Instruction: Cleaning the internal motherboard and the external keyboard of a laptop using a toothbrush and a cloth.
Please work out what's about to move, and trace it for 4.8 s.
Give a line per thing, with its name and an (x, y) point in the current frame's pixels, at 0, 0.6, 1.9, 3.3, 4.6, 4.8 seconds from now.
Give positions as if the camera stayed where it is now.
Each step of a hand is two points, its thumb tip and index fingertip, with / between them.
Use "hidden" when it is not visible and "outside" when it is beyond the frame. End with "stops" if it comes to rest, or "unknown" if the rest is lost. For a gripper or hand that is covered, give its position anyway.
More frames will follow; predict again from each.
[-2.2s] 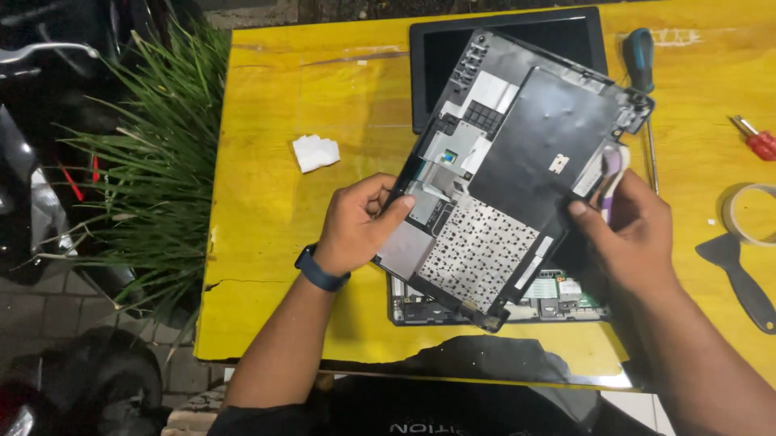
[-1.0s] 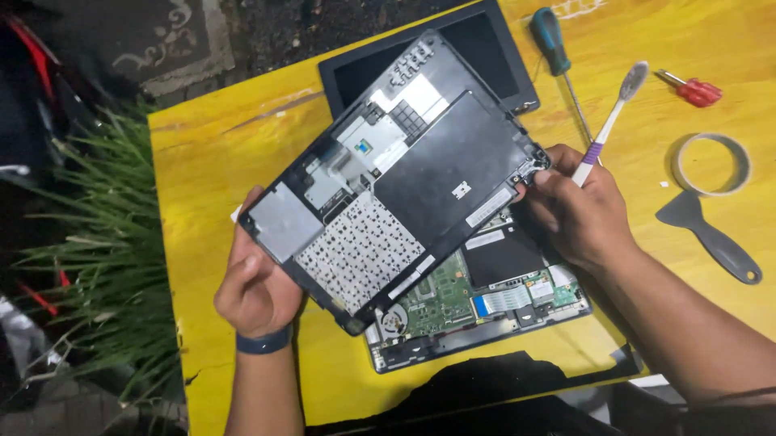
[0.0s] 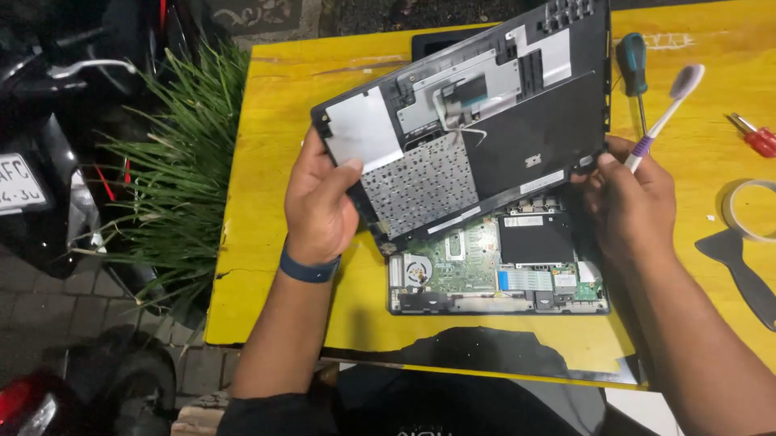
black laptop keyboard top case: (473, 124) (475, 122) (461, 135) (516, 144) (395, 95) (400, 93)
white and purple toothbrush: (644, 143) (655, 137) (606, 139) (672, 142) (537, 182) (493, 209)
left hand: (358, 160)/(339, 109) (376, 169)/(358, 122) (358, 151)/(351, 120) (367, 158)/(372, 151) (299, 152)/(292, 144) (306, 153)/(299, 141)
right hand: (603, 158)/(601, 148) (610, 150)/(612, 136) (582, 169)/(581, 182) (633, 143)/(636, 173) (550, 198)/(536, 164) (512, 227)/(494, 204)

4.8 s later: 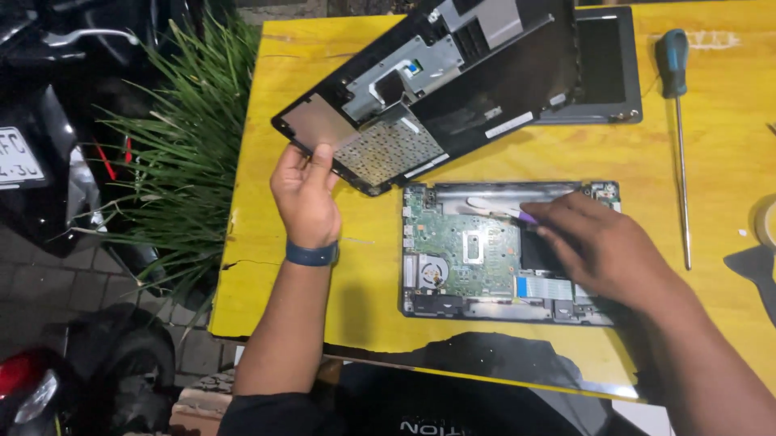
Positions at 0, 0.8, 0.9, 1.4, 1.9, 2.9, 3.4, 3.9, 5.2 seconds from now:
black laptop keyboard top case: (430, 87) (410, 91) (411, 92) (415, 94) (414, 95) (380, 81) (359, 73) (369, 91) hidden
white and purple toothbrush: (524, 217) (546, 197) (530, 195) (530, 213) (635, 190) (633, 185) (691, 185) (660, 218) (668, 252)
left hand: (327, 147)/(319, 133) (313, 144)/(304, 132) (313, 142)/(306, 132) (316, 145)/(307, 131) (317, 145)/(305, 129) (292, 143)/(278, 128) (280, 144)/(274, 143) (284, 150)/(272, 138) (397, 248)/(407, 217)
right hand: (544, 237)/(525, 211) (595, 229)/(557, 196) (573, 222)/(538, 192) (576, 238)/(536, 216) (713, 203)/(647, 185) (685, 213)/(650, 183) (713, 212)/(706, 179) (664, 240)/(664, 227) unknown

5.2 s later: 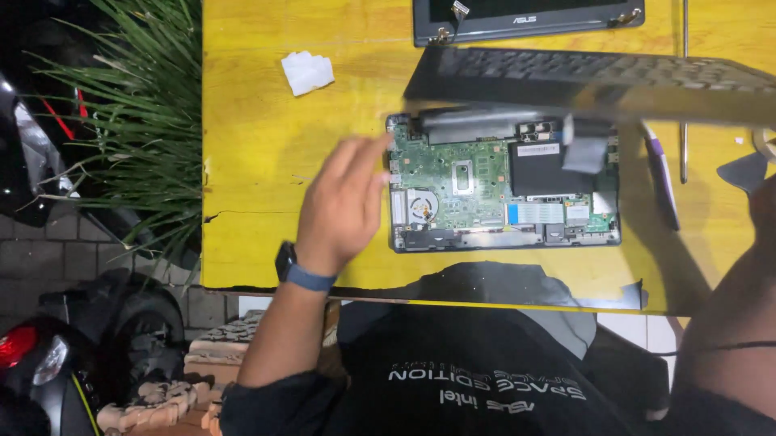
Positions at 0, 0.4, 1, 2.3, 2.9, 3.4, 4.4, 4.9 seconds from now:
black laptop keyboard top case: hidden hidden (572, 101) (519, 178) (503, 168) (473, 167) (489, 163) (485, 165)
white and purple toothbrush: (657, 163) (657, 163) (657, 163) (657, 163) (657, 163) (657, 163) (562, 159) (504, 186)
left hand: (381, 173)/(389, 138) (409, 238)/(392, 208) (346, 148)/(368, 109) (402, 236)/(378, 182) (384, 202)/(380, 182) (366, 182)/(374, 192) (381, 194)/(384, 180) (380, 189)/(385, 182)

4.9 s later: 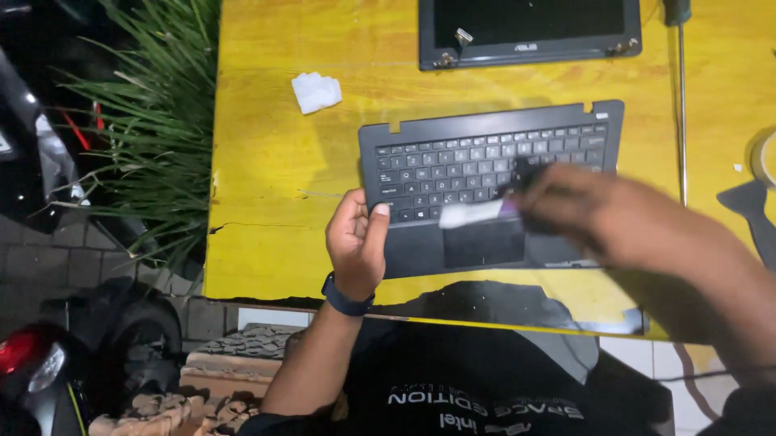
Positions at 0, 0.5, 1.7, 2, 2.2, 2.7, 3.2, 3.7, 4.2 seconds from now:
white and purple toothbrush: (504, 208) (437, 199) (439, 180) (593, 175) (463, 185) (553, 199) (573, 211) (526, 233) (616, 212)
left hand: (384, 207)/(389, 201) (365, 206)/(384, 209) (364, 213)/(381, 215) (364, 215)/(382, 219) (363, 214)/(380, 217) (363, 212)/(379, 215) (368, 209)/(375, 226) (372, 208)/(368, 236) (374, 211)/(374, 235)
right hand: (569, 213)/(513, 195) (503, 218)/(455, 191) (509, 221)/(473, 173) (654, 214)/(609, 176) (534, 223)/(482, 180) (609, 246)/(566, 199) (586, 233)/(588, 251) (532, 284)/(534, 242) (592, 260)/(598, 225)

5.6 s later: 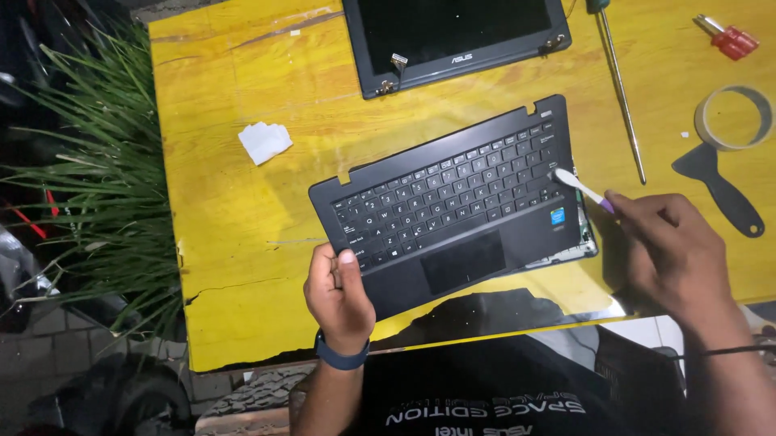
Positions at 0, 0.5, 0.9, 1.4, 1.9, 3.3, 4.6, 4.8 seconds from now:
white and purple toothbrush: (605, 203) (600, 161) (598, 150) (453, 169) (452, 167) (419, 194) (424, 236) (435, 253)
left hand: (344, 252)/(352, 271) (344, 252)/(352, 274) (347, 253)/(356, 266) (344, 255)/(353, 265) (345, 255)/(355, 255) (341, 258)/(354, 254) (321, 270)/(350, 263) (327, 265)/(352, 263)
right hand: (634, 243)/(599, 214) (622, 198)/(602, 167) (645, 163)/(606, 141) (505, 177)/(455, 151) (501, 172)/(448, 151) (478, 204)/(423, 176) (490, 238)/(425, 213) (514, 237)/(431, 230)

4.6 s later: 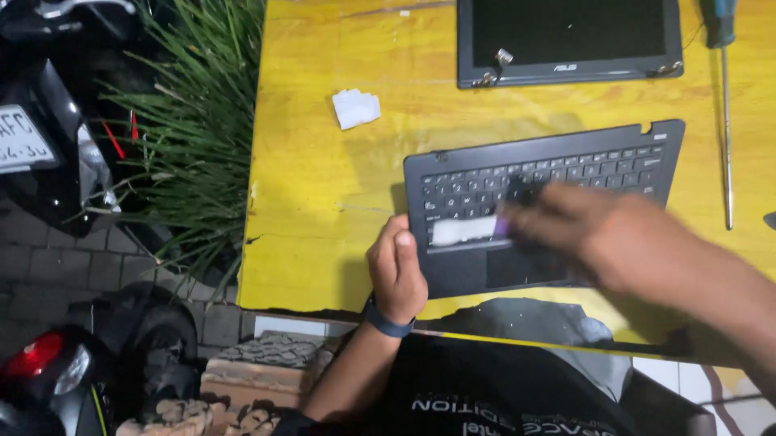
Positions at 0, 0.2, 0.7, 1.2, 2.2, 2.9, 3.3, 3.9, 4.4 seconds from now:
black laptop keyboard top case: (540, 208) (536, 207) (541, 205) (534, 208) (525, 207) (523, 207) (522, 205) (524, 211) (529, 207)
white and purple toothbrush: (498, 226) (503, 246) (524, 221) (560, 242) (660, 246) (676, 194) (611, 223) (680, 172) (711, 186)
left hand: (400, 233)/(421, 236) (403, 231)/(422, 236) (409, 228)/(420, 239) (431, 230)/(429, 232) (429, 224)/(427, 241) (430, 227)/(427, 245) stops
right hand: (565, 242)/(506, 204) (588, 247)/(507, 222) (599, 256)/(527, 216) (633, 287)/(567, 233) (642, 311)/(646, 260) (693, 256)/(676, 207) (645, 271)/(625, 226) (681, 234)/(676, 180) (707, 239)/(709, 192)

